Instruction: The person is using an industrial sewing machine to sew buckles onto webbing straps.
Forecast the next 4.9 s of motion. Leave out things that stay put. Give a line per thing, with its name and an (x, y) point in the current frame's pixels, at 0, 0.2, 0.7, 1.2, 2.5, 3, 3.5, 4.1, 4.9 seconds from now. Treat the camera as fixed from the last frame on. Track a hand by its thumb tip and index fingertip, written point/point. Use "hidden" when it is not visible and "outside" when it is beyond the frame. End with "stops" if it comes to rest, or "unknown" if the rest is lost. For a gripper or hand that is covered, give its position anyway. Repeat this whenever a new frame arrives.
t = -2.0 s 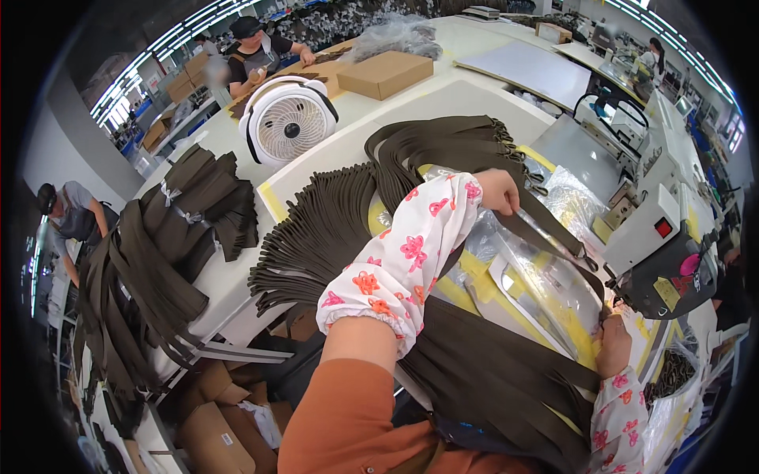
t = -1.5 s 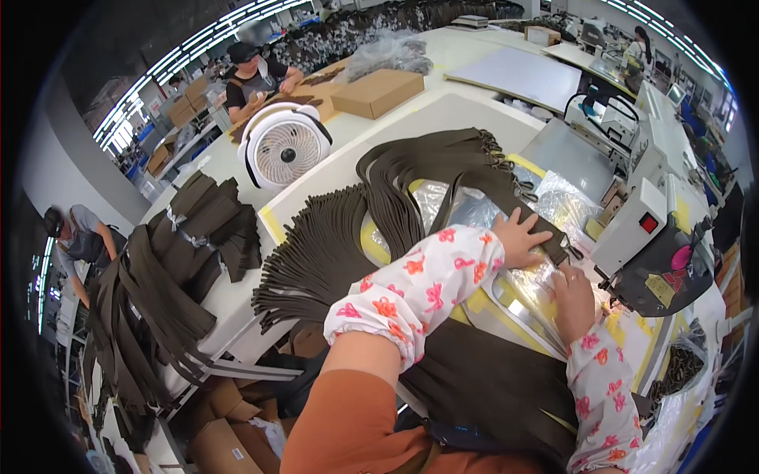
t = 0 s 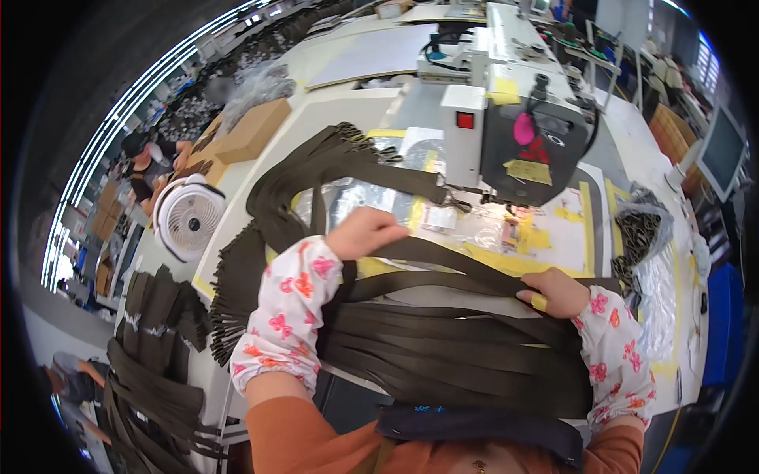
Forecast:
olive webbing strap: (421, 250) (433, 229) (428, 228) hidden (430, 220) (438, 220) (444, 222) (453, 224) (450, 219)
metal snap hook buckle: hidden hidden hidden hidden (525, 265) (529, 246) (534, 271) (538, 269) (518, 267)
left hand: (404, 229)/(388, 235) (394, 217)/(389, 200) (495, 266)/(487, 260) (432, 204)/(413, 204) (507, 253)/(504, 249) (525, 262)/(517, 251) (521, 250)/(522, 244) (527, 254)/(527, 243) (515, 251)/(509, 255)
right hand: (520, 297)/(529, 292) (502, 287)/(516, 292) (607, 252)/(614, 249) (639, 249)/(639, 242) (516, 268)/(522, 256) (534, 241)/(519, 258) (533, 245)/(525, 263) (540, 239)/(528, 252) (525, 249)/(521, 262)

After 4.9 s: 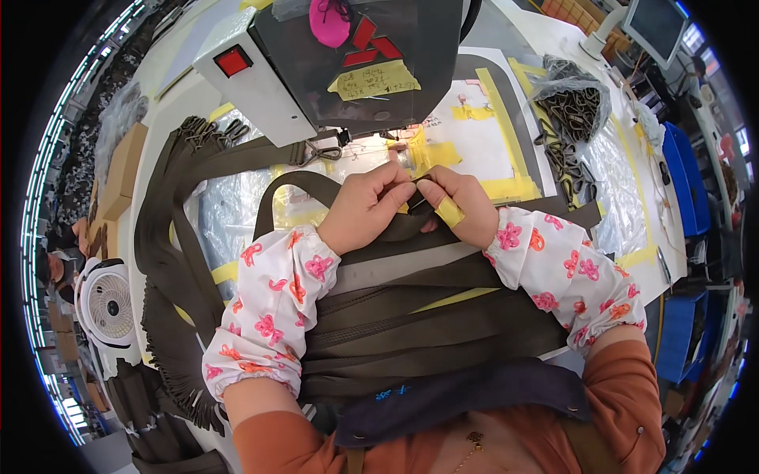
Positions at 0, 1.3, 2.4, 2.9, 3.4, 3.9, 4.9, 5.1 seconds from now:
olive webbing strap: (311, 182) (318, 165) (301, 157) (296, 160) (291, 163) (284, 156) (280, 158) (276, 158)
metal snap hook buckle: (422, 204) (468, 172) (434, 151) (415, 159) hidden hidden hidden hidden
left hand: (410, 187)/(405, 192) (417, 188)/(415, 175) (393, 182)/(399, 164) (396, 183)/(401, 169) (385, 185)/(399, 165) (385, 174)/(399, 160) (386, 162)/(398, 154) (382, 156)/(393, 149)
right hand: (422, 180)/(424, 195) (450, 146)/(451, 165) (420, 166)/(415, 138) (414, 170)/(408, 149) (426, 175)/(410, 161) (428, 167)/(417, 156) (447, 163)/(423, 151) (445, 159)/(421, 146)

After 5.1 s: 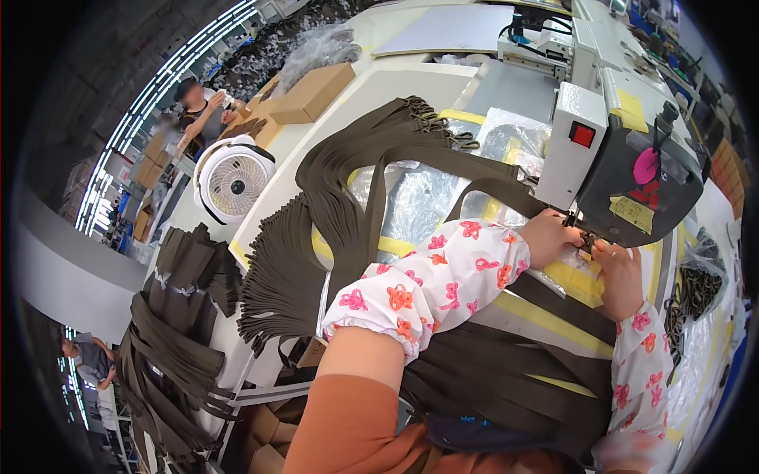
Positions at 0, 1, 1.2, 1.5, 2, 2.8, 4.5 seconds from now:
olive webbing strap: (489, 187) (498, 184) (500, 183) (498, 188) (507, 179) (503, 193) (457, 164)
metal snap hook buckle: hidden hidden hidden hidden hidden (596, 262) (532, 211)
olive webbing strap: (546, 300) (546, 300) (546, 300) (546, 300) (546, 300) (546, 300) (552, 269)
left hand: (567, 243)/(576, 243) (561, 263)/(571, 258) (560, 264)/(566, 260) (562, 265)/(566, 261) (556, 237)/(569, 238) (469, 194)/(462, 183) (534, 272)/(542, 255)
right hand: (605, 274)/(597, 254) (588, 283)/(588, 265) (586, 283)/(586, 266) (588, 287)/(586, 270) (593, 267)/(588, 251) (591, 273)/(593, 267) (590, 300)/(592, 288)

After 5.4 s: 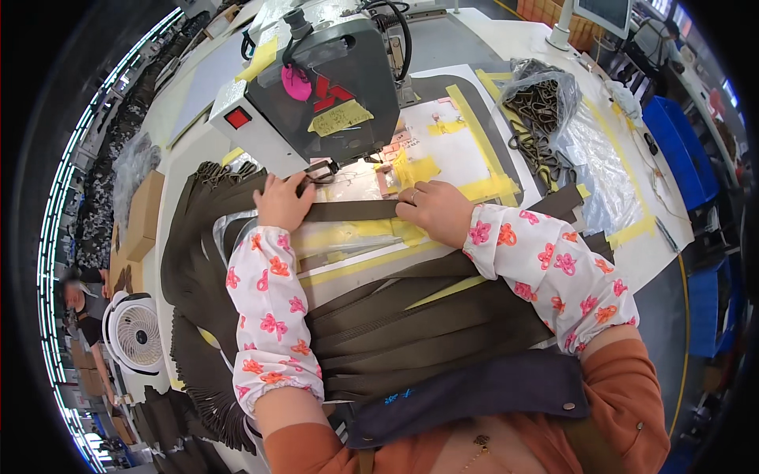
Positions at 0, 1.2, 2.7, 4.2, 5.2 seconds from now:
olive webbing strap: (344, 211) (286, 227) (278, 231) (296, 231) (285, 231)
metal snap hook buckle: hidden hidden (389, 197) hidden (426, 227)
left hand: (310, 190)/(302, 175) (401, 208)/(389, 212) (382, 193)/(380, 191) (394, 200)/(393, 192) (390, 195)/(388, 198)
right hand: (416, 216)/(408, 209) (510, 125)/(513, 118) (394, 208)/(390, 187) (403, 181)/(403, 205) (402, 189)/(407, 204)

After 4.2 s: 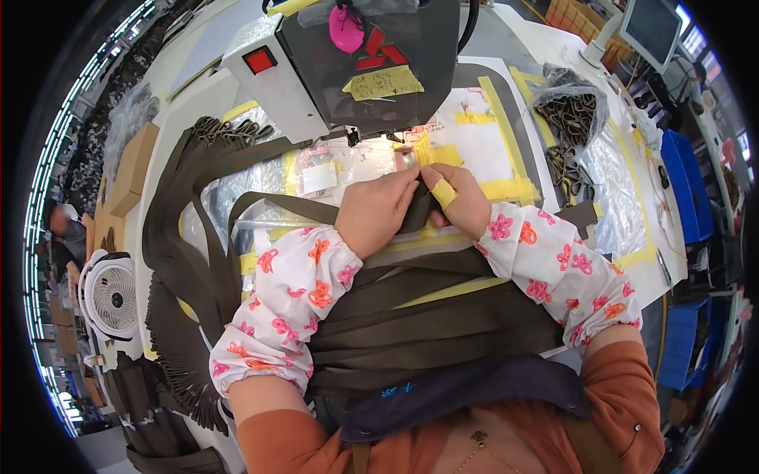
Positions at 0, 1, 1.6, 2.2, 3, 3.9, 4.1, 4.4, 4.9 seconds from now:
olive webbing strap: (296, 205) (285, 204) (313, 173) (313, 169) (311, 176) (292, 173) (292, 173) (288, 177) (289, 171)
metal snap hook buckle: hidden (439, 220) (453, 186) (440, 154) (428, 162) hidden hidden hidden hidden
left hand: (409, 186)/(408, 177) (405, 180)/(402, 183) (403, 180)/(397, 171) (402, 178)/(407, 164) (403, 185)/(408, 171) (384, 179)/(401, 164) (383, 182)/(400, 166) (387, 182)/(402, 168) (389, 173)/(393, 162)
right hand: (422, 168)/(417, 192) (420, 175)/(422, 192) (427, 157)/(420, 172) (422, 165)/(421, 139) (426, 172)/(416, 150) (431, 177)/(419, 164) stops

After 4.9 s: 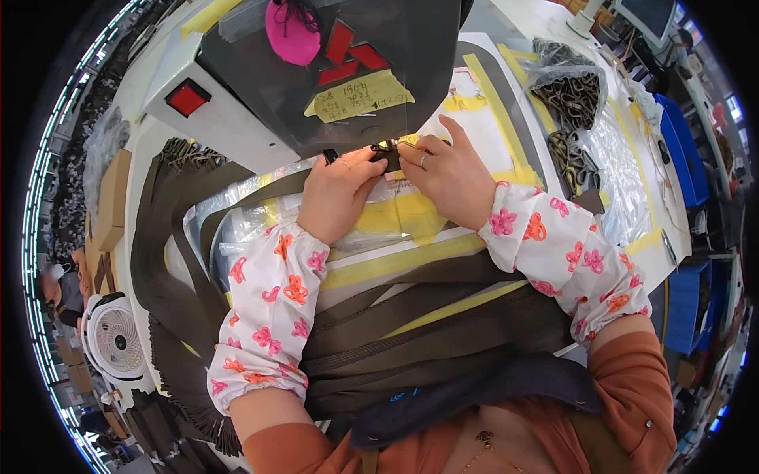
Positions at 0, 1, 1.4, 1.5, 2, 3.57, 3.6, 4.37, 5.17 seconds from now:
olive webbing strap: (267, 192) (237, 196) (257, 194) (259, 194) (261, 189) (219, 210) (221, 207) (211, 206) (211, 206)
olive webbing strap: hidden hidden hidden hidden hidden (346, 302) (346, 302) (409, 286) (290, 210)
left hand: (377, 178)/(381, 166) (367, 163)/(372, 151) (372, 188)/(378, 181) (372, 188)/(378, 181) (366, 184)/(378, 176) (177, 231)/(171, 229) (175, 234)/(168, 231) (382, 305)/(380, 294) (398, 271)/(391, 238)
right hand: (424, 176)/(414, 168) (423, 163)/(406, 151) (421, 184)/(404, 169) (421, 182)/(406, 170) (423, 177)/(406, 167) (317, 214)/(306, 204) (306, 211)/(294, 203) (440, 290)/(448, 267) (412, 260)/(418, 251)

